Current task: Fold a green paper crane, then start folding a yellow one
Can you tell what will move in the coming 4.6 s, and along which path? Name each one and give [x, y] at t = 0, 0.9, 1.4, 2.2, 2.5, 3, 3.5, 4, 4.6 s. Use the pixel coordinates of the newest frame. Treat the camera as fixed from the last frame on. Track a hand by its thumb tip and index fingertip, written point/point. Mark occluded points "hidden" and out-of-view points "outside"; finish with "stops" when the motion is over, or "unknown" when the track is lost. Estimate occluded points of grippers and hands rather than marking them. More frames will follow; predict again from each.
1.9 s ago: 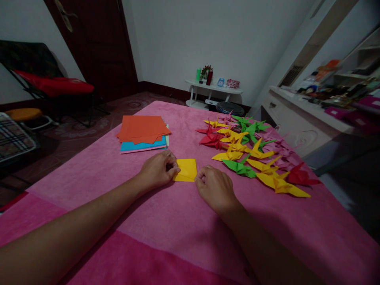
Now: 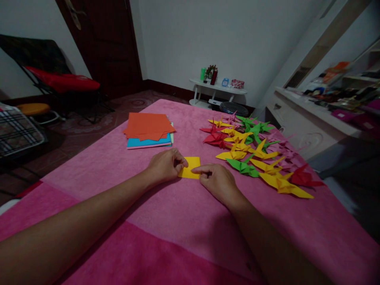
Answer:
folded yellow origami paper: [190, 167] [189, 166] [193, 156] [193, 158] [189, 164] [192, 176] [197, 172] [200, 175] [199, 175]
left hand: [181, 165]/[185, 166] [185, 170]/[179, 159] [194, 162]/[191, 156] [187, 149]/[186, 162] [194, 159]/[190, 163] [196, 176]/[191, 171] [188, 182]/[187, 164] [191, 185]/[196, 179] [193, 181]/[195, 181]
right hand: [204, 175]/[194, 170] [198, 176]/[203, 168] [193, 168]/[194, 170] [189, 170]/[189, 173] [190, 166]/[191, 167] [195, 165]/[198, 169] [201, 163]/[204, 169] [204, 165]/[208, 170] [210, 191]/[205, 181]

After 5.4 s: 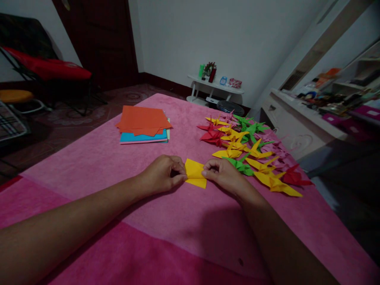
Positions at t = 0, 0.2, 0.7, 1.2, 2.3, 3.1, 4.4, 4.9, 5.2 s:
left hand: [184, 177]/[186, 182] [181, 179]/[185, 183] [179, 176]/[184, 179] [179, 176]/[185, 179] [186, 176]/[183, 180] [187, 175]/[192, 173] [188, 176]/[191, 175] [191, 178]/[191, 153] [194, 179]/[190, 173]
right hand: [203, 174]/[204, 176] [202, 174]/[203, 176] [200, 174]/[205, 177] [200, 175]/[204, 177] [205, 175]/[208, 181] [206, 175]/[210, 180] [207, 176]/[208, 168] [206, 178]/[204, 163] [203, 178]/[203, 165]

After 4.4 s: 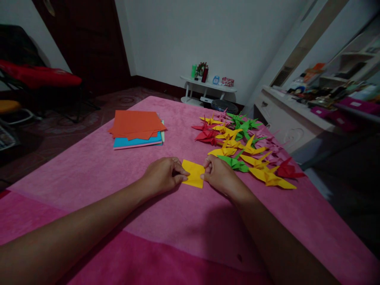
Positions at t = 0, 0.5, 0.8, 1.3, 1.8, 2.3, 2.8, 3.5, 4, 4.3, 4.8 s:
folded yellow origami paper: [193, 173] [193, 173] [194, 173] [189, 154] [189, 161] [196, 162] [191, 170] [191, 165] [187, 151] [184, 150] [185, 158]
left hand: [185, 177]/[188, 176] [187, 179]/[186, 153] [190, 179]/[186, 174] [193, 161]/[193, 158] [195, 167]/[195, 164] [199, 177]/[195, 179] [194, 174]/[187, 175] [194, 177]/[190, 178] [193, 165]/[191, 169] [191, 168]/[189, 173] [186, 178]/[185, 182]
right hand: [204, 176]/[204, 168] [202, 177]/[200, 163] [199, 177]/[198, 165] [191, 157]/[194, 163] [194, 158]/[194, 164] [196, 158]/[197, 160] [192, 165]/[190, 167] [192, 162]/[193, 165] [190, 162]/[191, 167] [189, 162]/[191, 167] [189, 167]/[191, 171]

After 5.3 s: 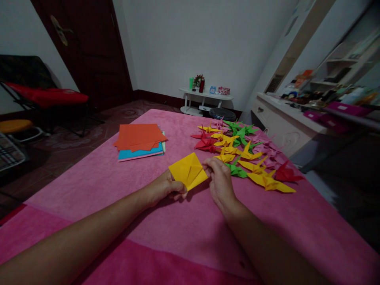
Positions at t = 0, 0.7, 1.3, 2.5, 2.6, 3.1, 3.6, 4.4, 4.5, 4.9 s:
folded yellow origami paper: [188, 171] [176, 157] [181, 163] [189, 182] [188, 181] [186, 176] [187, 172] stops
left hand: [188, 188]/[188, 193] [189, 166]/[192, 170] [185, 167]/[184, 171] [189, 171]/[179, 186] [188, 170]/[182, 185] [194, 178]/[187, 168] [182, 176]/[185, 160] [183, 177]/[180, 168] stops
right hand: [206, 161]/[206, 167] [190, 169]/[186, 179] [187, 172]/[187, 180] [193, 168]/[191, 173] [193, 173]/[192, 175] [187, 179]/[190, 180] [192, 172]/[195, 162] [194, 172]/[193, 160] [194, 172]/[195, 159] [190, 174]/[189, 172]

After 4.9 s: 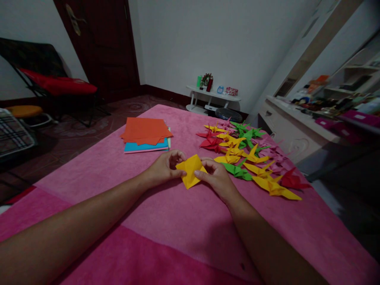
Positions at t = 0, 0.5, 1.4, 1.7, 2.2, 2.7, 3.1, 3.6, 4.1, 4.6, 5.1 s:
left hand: [188, 176]/[184, 163] [186, 173]/[191, 157] [189, 183]/[196, 154] [184, 180]/[195, 155] [185, 182]/[191, 174] [189, 183]/[188, 171] [191, 188]/[189, 168] [187, 183]/[189, 173] [187, 181]/[188, 175] [184, 177]/[182, 179] [182, 179]/[186, 182]
right hand: [195, 171]/[194, 169] [195, 170]/[198, 171] [191, 182]/[192, 158] [192, 182]/[191, 159] [197, 182]/[192, 176] [191, 181]/[192, 169] [190, 184]/[192, 169] [195, 185]/[189, 170] [194, 181]/[191, 171] [200, 181]/[196, 183] [199, 181]/[191, 183]

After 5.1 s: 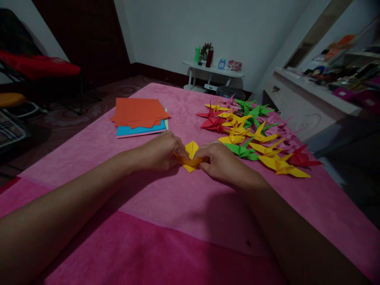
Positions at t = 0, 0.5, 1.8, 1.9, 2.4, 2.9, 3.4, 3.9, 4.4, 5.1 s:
folded yellow origami paper: [191, 157] [191, 159] [192, 154] [193, 154] [191, 148] [191, 149] [191, 150] [191, 151] [193, 144] [191, 148]
left hand: [182, 162]/[187, 165] [184, 166]/[188, 172] [186, 164]/[186, 163] [188, 164]/[189, 161] [189, 160]/[189, 143] [187, 155]/[190, 141] [187, 163]/[193, 139] [190, 164]/[194, 150] [189, 155]/[190, 154] [193, 149]/[185, 132]
right hand: [201, 163]/[192, 166] [199, 166]/[191, 172] [196, 163]/[199, 165] [197, 161]/[197, 163] [198, 163]/[194, 142] [193, 160]/[193, 150] [194, 160]/[194, 148] [193, 166]/[193, 154] [196, 156]/[195, 157] [194, 156]/[192, 159]

